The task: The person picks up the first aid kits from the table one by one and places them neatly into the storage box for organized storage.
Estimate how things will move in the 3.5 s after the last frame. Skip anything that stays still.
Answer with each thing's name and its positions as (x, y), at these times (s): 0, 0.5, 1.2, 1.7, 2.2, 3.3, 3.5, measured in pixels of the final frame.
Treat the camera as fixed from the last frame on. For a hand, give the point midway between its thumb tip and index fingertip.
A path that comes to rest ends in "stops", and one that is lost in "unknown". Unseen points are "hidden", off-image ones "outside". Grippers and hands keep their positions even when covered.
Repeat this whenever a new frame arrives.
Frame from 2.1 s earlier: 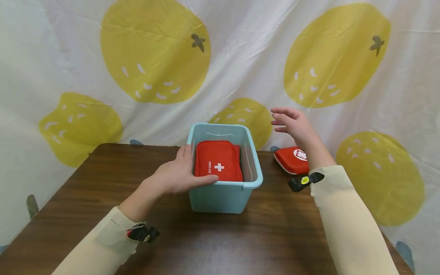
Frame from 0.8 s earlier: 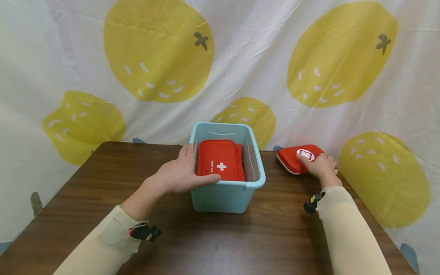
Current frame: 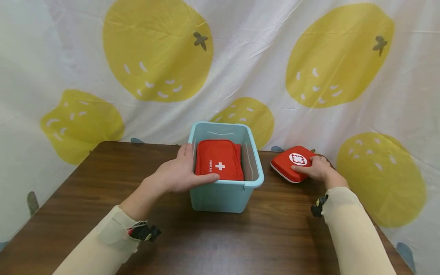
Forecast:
red hard-shell first aid case with round white emblem: (294, 163) (287, 170) (281, 177) (280, 184) (282, 190) stops
right hand: (300, 161) (292, 167) (287, 174) (287, 179) (288, 185) (291, 173) unknown

